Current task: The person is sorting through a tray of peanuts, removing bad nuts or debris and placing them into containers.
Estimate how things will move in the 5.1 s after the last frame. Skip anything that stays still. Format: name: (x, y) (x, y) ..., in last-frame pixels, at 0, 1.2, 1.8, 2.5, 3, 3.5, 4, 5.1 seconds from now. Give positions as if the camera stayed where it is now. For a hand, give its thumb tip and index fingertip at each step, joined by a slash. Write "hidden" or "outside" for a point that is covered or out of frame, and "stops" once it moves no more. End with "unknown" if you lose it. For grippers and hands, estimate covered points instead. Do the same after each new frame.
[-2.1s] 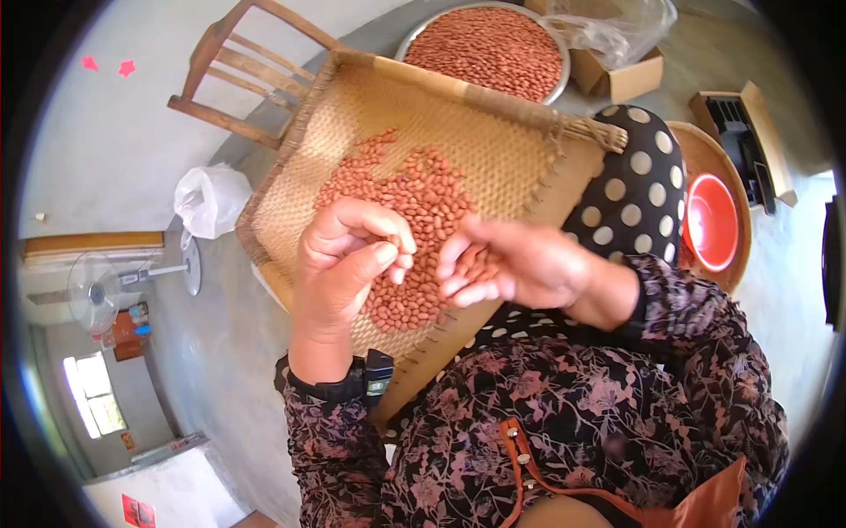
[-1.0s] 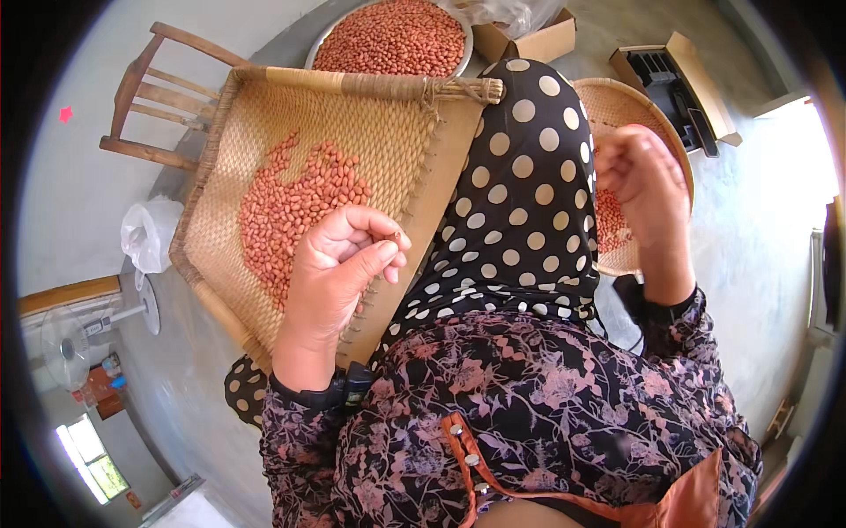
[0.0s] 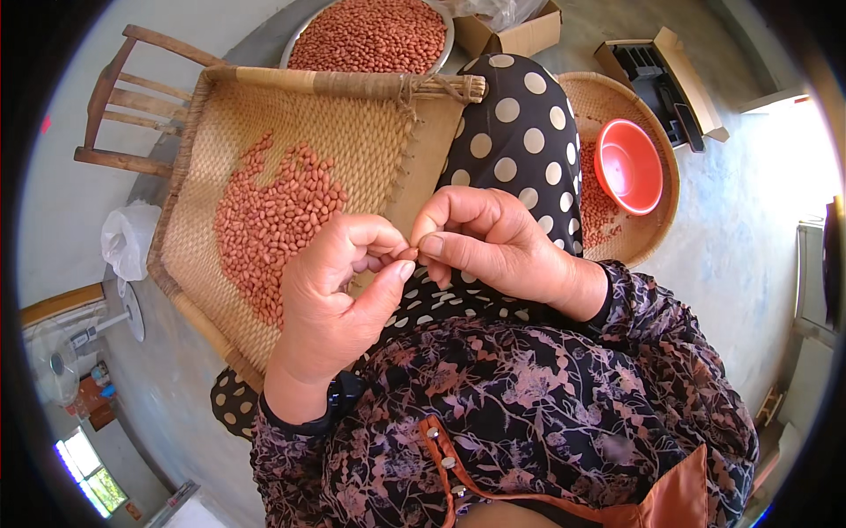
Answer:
blemished peanut: (410, 253) (392, 258) (402, 264) (392, 266) (392, 265) (398, 260) (377, 257) (396, 259)
left hand: (405, 264)/(396, 242) (380, 265)/(379, 249) (389, 272)/(390, 264) (377, 274)/(370, 261) (383, 276)/(379, 262) (391, 270)/(387, 263) (359, 256)/(363, 251) (382, 254)/(380, 252)
right hand: (431, 243)/(422, 249) (410, 253)/(398, 251) (414, 259)/(418, 267) (411, 256)/(397, 261) (411, 265)/(408, 269) (417, 257)/(419, 256) (403, 252)/(407, 260) (410, 252)/(412, 248)

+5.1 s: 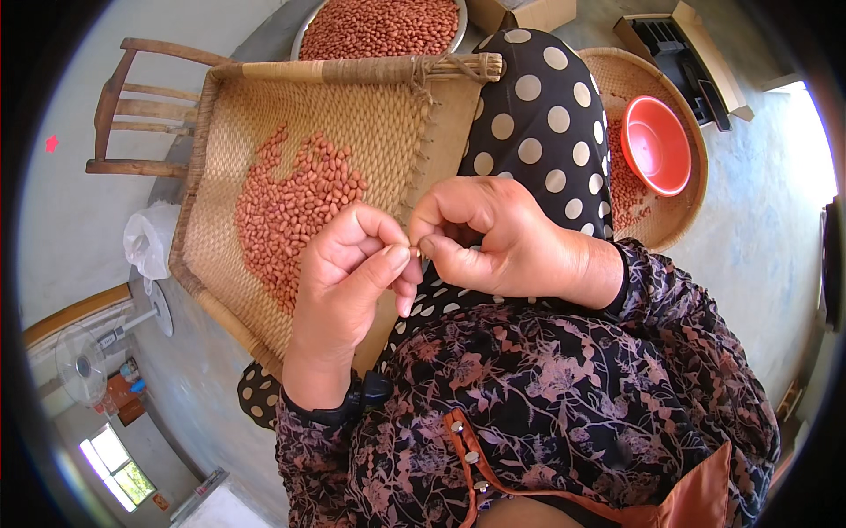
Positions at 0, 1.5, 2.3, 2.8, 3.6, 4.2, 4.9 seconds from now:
blemished peanut: (415, 252) (634, 140) hidden hidden hidden hidden hidden
left hand: (400, 248)/(399, 245) (361, 239)/(358, 235) (340, 277)/(344, 275) (341, 291)/(341, 287) (324, 307)/(328, 303) (309, 294)/(322, 300) (235, 249)/(238, 232)
right hand: (430, 245)/(432, 240) (663, 103)/(610, 86) (648, 122)/(640, 104) (598, 56)/(584, 61) outside unknown

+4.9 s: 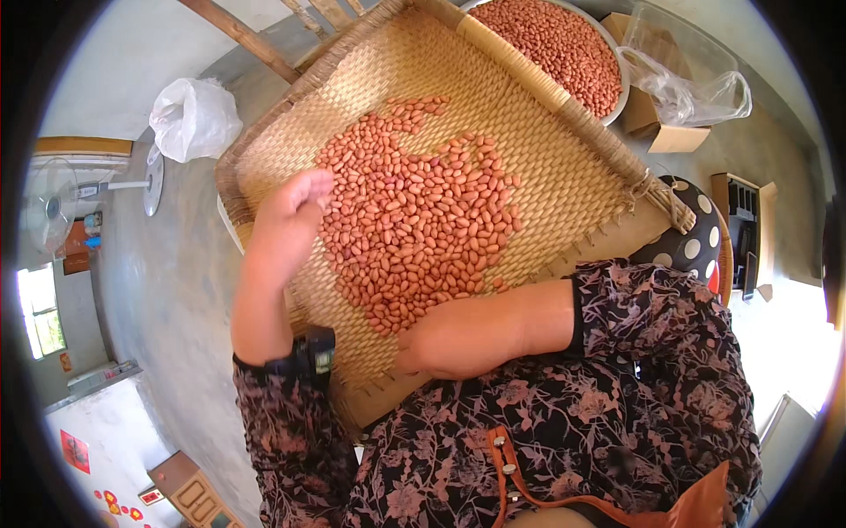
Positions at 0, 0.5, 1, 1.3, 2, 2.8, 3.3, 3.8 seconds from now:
left hand: (324, 198)/(334, 178) (407, 95)/(414, 83) (417, 147)/(431, 149) (408, 134)/(414, 130) (450, 133)/(454, 125) (377, 127)/(380, 114) (383, 124)/(391, 115) (397, 129)/(404, 119)
right hand: (431, 370)/(424, 366) (432, 369)/(427, 361) (432, 373)/(430, 363) (431, 372)/(427, 367) (423, 366)/(426, 359) (399, 263)/(396, 292) (397, 278)/(399, 308) (397, 285)/(399, 313)

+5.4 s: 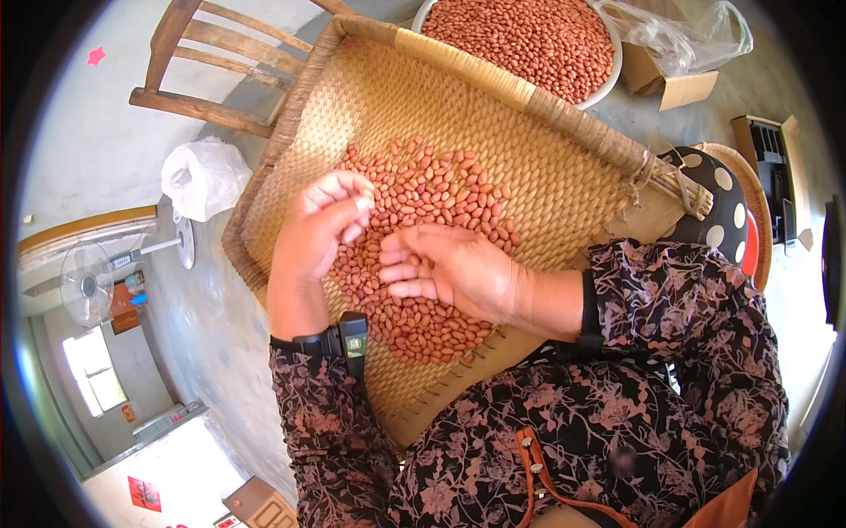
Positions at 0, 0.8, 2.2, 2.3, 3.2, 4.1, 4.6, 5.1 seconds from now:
left hand: (369, 203)/(373, 195) (373, 156)/(374, 154) (355, 185)/(367, 161) (338, 186)/(351, 163) (360, 213)/(357, 195) (338, 219)/(340, 221) (317, 196)/(317, 187) (340, 170)/(340, 163)
right hand: (410, 236)/(387, 245) (404, 296)/(389, 304) (401, 282)/(401, 317) (400, 285)/(401, 320) (404, 290)/(402, 320) (404, 295)/(402, 322) (402, 303)/(403, 325) (402, 307)/(405, 329)

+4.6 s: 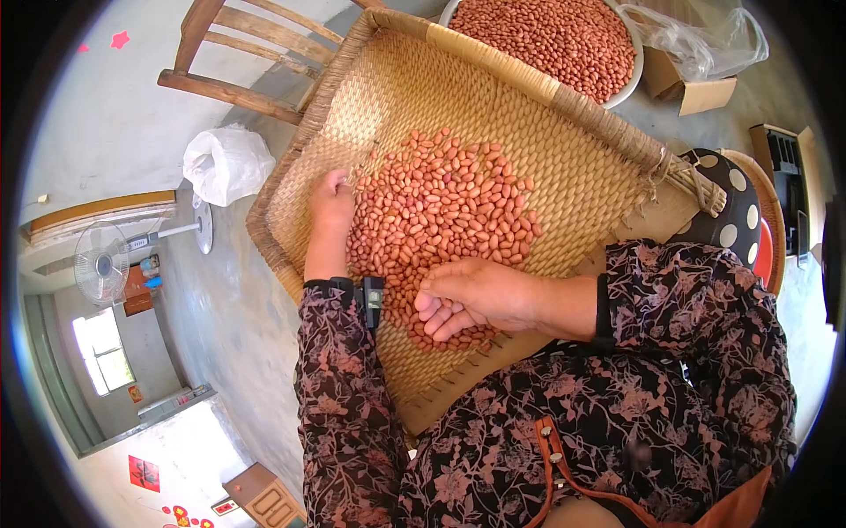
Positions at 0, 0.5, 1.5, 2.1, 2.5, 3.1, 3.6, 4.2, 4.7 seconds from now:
left hand: (344, 181)/(344, 173) (368, 158)/(368, 151) (441, 214)/(457, 198) (390, 157)/(382, 136) (402, 166)/(408, 142) (407, 162)/(406, 151) (409, 169)/(411, 157) (382, 166)/(387, 143) (421, 140)/(432, 119)
right hand: (426, 286)/(425, 308) (425, 290)/(426, 312) (428, 308)/(427, 330) (427, 313)/(428, 335) stops

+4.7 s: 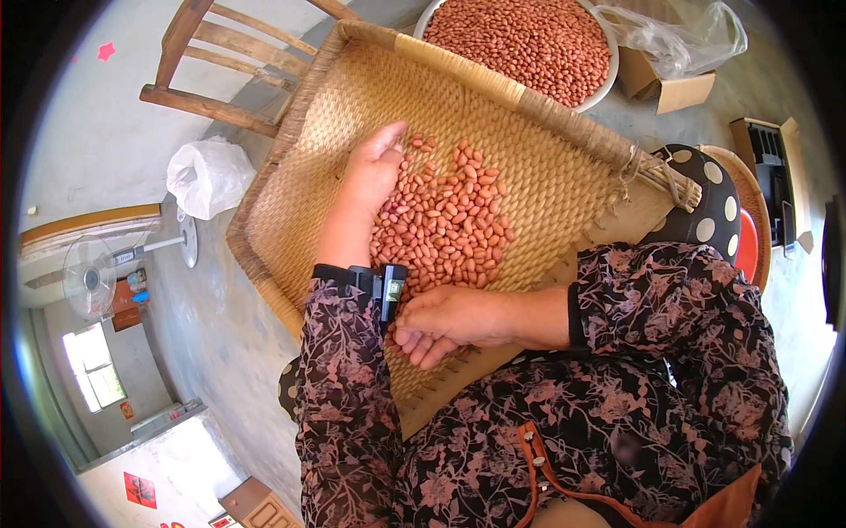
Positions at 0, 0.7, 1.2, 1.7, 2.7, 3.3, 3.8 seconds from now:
orange-brown peanut: hidden hidden hidden hidden (349, 266) (368, 292) (381, 301)
left hand: (394, 150)/(405, 128) (333, 231)/(335, 206) (353, 220)/(343, 197) (379, 215)/(378, 200) (340, 274)/(355, 258) (364, 302)/(364, 284) (379, 312)/(374, 301)
right hand: (400, 322)/(402, 342) (407, 328)/(413, 349) (427, 338)/(431, 355) (429, 337)/(435, 353) (430, 337)/(436, 354) (435, 329)/(432, 342) (435, 331)/(433, 339)

